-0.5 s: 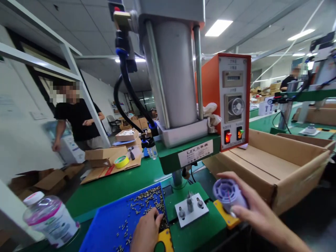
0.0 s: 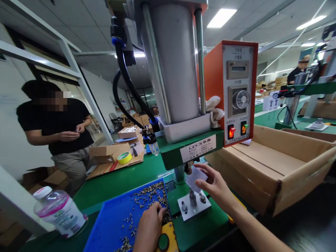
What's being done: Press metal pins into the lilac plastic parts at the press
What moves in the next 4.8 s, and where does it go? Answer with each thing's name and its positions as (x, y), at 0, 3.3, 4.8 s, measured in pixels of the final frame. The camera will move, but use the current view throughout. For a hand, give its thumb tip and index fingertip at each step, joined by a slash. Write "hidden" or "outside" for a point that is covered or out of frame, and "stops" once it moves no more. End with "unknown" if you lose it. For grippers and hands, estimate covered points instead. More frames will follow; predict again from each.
lilac plastic cup-shaped part: (196, 179) (189, 183) (191, 185)
left hand: (162, 209)/(163, 216) (175, 187)/(172, 186) unknown
right hand: (195, 182)/(193, 168) (187, 196)/(185, 176) (234, 199)/(227, 195)

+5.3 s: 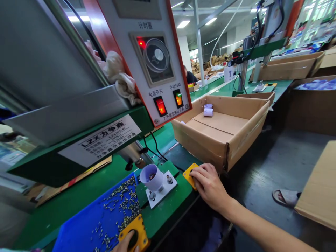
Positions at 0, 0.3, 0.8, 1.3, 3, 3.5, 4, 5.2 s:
lilac plastic cup-shaped part: hidden hidden hidden hidden hidden hidden (187, 138) (149, 183)
right hand: (195, 179)/(189, 178) (196, 180)/(189, 179) (196, 183)/(190, 175) (147, 193)/(147, 158) (184, 105)/(185, 104) unknown

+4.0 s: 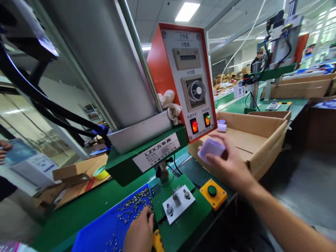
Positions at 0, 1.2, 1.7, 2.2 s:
lilac plastic cup-shaped part: (211, 150) (171, 192) stops
right hand: (203, 151)/(206, 133) (194, 199)/(186, 185) (211, 205)/(205, 191) (174, 206)/(173, 170)

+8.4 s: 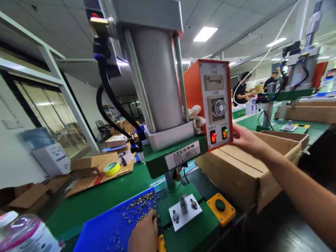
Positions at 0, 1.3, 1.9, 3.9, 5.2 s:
left hand: (152, 218)/(157, 221) (155, 219)/(159, 224) (154, 218)/(159, 224) (158, 211)/(162, 208) (162, 206)/(164, 202)

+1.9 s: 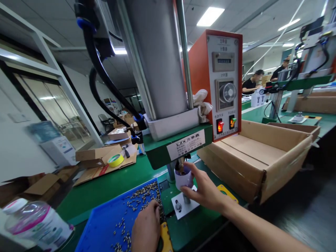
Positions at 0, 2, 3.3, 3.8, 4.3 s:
lilac plastic cup-shaped part: (183, 178) (184, 188) stops
left hand: (156, 206)/(161, 211) (159, 200)/(164, 197) (164, 195)/(165, 191) unknown
right hand: (184, 188)/(180, 166) (195, 199)/(196, 174) (208, 196)/(202, 187) (226, 207)/(221, 201) (227, 207)/(220, 198)

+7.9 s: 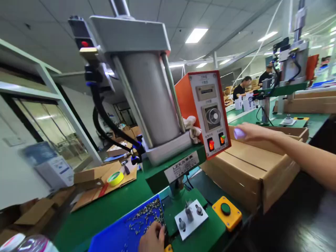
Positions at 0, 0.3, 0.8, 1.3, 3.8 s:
lilac plastic cup-shaped part: (239, 133) (220, 178) (184, 199) (185, 194) (189, 204)
right hand: (234, 130)/(235, 129) (218, 186)/(213, 171) (182, 216)/(182, 199) (182, 207)/(183, 196) (224, 219)/(222, 205)

